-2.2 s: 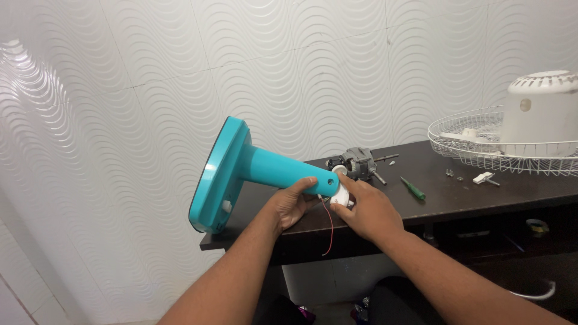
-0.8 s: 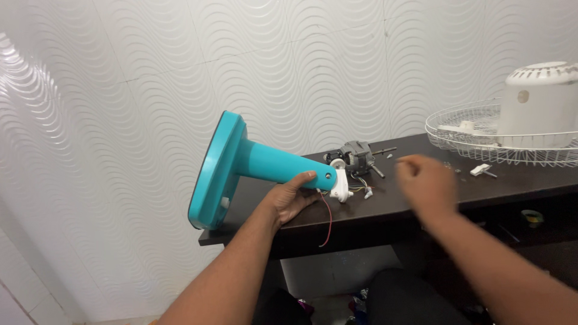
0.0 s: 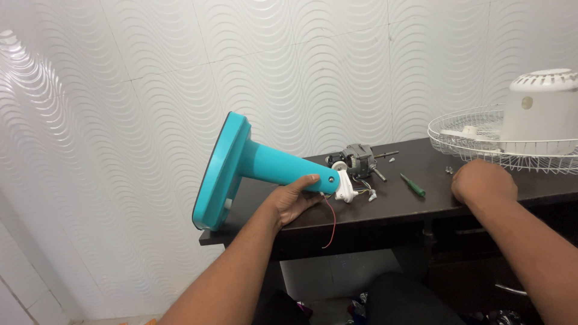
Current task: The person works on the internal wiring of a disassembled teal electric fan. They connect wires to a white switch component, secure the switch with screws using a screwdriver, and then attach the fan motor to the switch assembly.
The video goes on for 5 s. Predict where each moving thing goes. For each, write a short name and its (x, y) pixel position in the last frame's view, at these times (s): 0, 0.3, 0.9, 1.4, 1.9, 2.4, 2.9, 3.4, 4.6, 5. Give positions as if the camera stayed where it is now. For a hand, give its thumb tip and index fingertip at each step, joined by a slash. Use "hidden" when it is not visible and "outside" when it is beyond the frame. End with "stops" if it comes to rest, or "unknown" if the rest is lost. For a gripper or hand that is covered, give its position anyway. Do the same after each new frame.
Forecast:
right hand: (461, 184)/(467, 183) (443, 183)/(460, 189) (329, 180)/(330, 171) (332, 185)/(331, 177) (332, 185)/(334, 179) (328, 185)/(338, 175) (332, 185)/(338, 182) (349, 183)/(347, 183) (336, 188)/(334, 181) (338, 187)/(340, 178)

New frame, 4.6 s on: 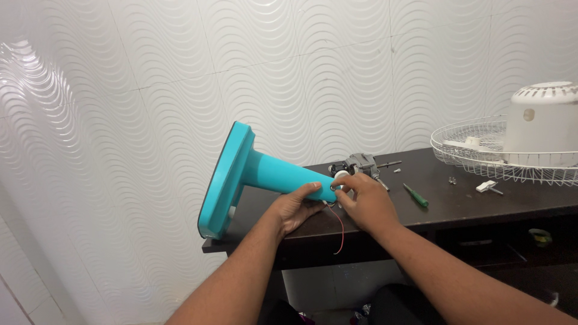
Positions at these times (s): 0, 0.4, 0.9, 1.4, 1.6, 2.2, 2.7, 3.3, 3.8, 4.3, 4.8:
right hand: (338, 195)/(336, 187) (340, 193)/(342, 184) (335, 191)/(346, 194) (336, 195)/(344, 199) (338, 200)/(340, 192) (335, 203)/(341, 199) (336, 203)/(339, 190) (333, 204)/(341, 201) (334, 205)/(342, 203) (334, 206)/(343, 204) (336, 204)/(339, 192)

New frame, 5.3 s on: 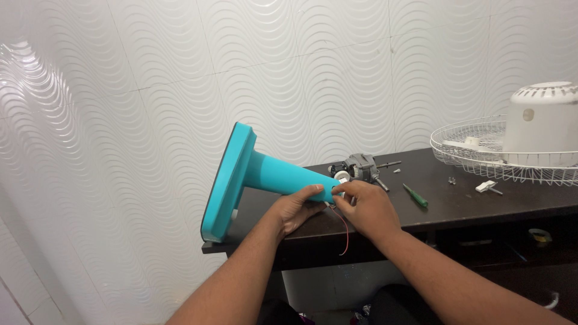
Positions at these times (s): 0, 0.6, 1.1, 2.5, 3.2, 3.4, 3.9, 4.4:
white plastic neck joint: (344, 181) hidden hidden hidden hidden (344, 190) (346, 194) (350, 197)
left hand: (320, 185)/(317, 185) (320, 186)/(318, 185) (320, 185)/(319, 185) (321, 185)/(317, 186) (319, 186)/(320, 185) (319, 185)/(317, 185) (317, 174)/(317, 184) (317, 185)/(302, 201)
right hand: (336, 200)/(334, 192) (337, 200)/(338, 191) (335, 200)/(336, 190) (335, 201)/(337, 191) (334, 202)/(337, 190) (335, 202)/(343, 191) (328, 203)/(332, 178) (331, 209)/(338, 187)

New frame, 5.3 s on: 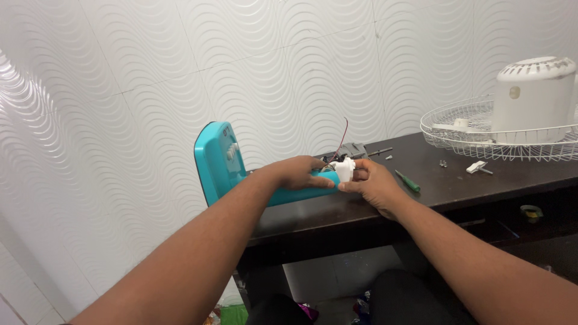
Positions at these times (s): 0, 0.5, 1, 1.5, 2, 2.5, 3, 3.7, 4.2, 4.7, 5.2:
white plastic neck joint: (345, 171) (340, 176) (341, 180) (341, 180) (337, 180) (336, 180) (338, 183) (338, 183) (339, 185) (339, 184) (343, 186)
left hand: (331, 188)/(324, 169) (322, 206)/(324, 187) (324, 203)/(327, 183) (324, 204)/(326, 183) (319, 207)/(327, 193) (319, 206)/(327, 194) (319, 208)/(327, 191) stops
right hand: (341, 188)/(345, 167) (340, 188)/(341, 177) (384, 175)/(376, 165) (343, 191)/(342, 159) (340, 199)/(338, 165) (341, 193)/(344, 176) (357, 196)/(344, 177) (357, 196)/(345, 177) (357, 193)/(346, 177) (346, 186)/(342, 165) (350, 190)/(346, 172)

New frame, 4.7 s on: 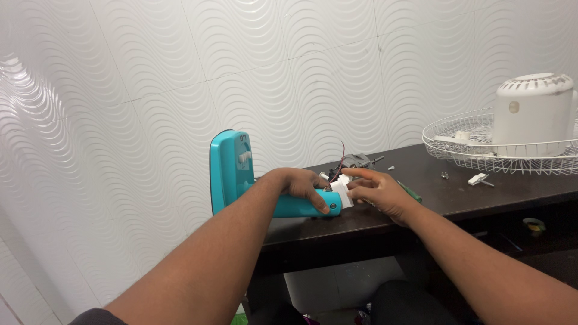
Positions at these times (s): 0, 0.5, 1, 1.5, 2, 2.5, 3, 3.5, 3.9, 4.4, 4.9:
green screwdriver: (410, 192) (410, 192) (410, 192) (410, 192) (410, 192) (407, 188) (404, 185) (401, 181) (364, 210) (351, 216) (347, 215)
right hand: (350, 195)/(346, 174) (354, 199)/(350, 181) (349, 193)/(350, 188) (360, 195)/(350, 181) (351, 203)/(347, 186) (374, 173)/(373, 177) (398, 188)/(423, 166) (409, 187)/(420, 192) (357, 214)/(363, 207) (346, 218)/(349, 210) (345, 222)/(355, 211)

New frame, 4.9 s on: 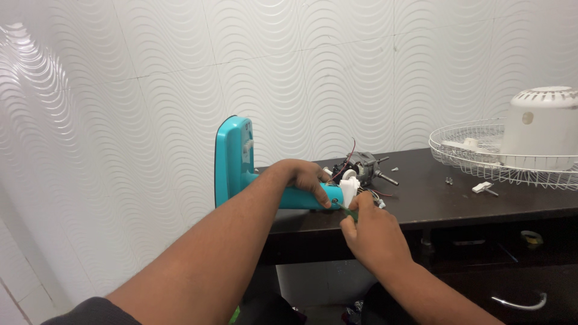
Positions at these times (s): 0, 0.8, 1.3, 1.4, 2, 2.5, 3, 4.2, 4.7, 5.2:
right hand: (347, 219)/(357, 208) (350, 212)/(360, 213) (347, 212)/(358, 204) (348, 214)/(357, 208) (355, 210)/(358, 217) (355, 201)/(359, 211) (348, 223)/(358, 222) (347, 218)/(355, 213) (347, 220)/(352, 214) (345, 216)/(355, 216)

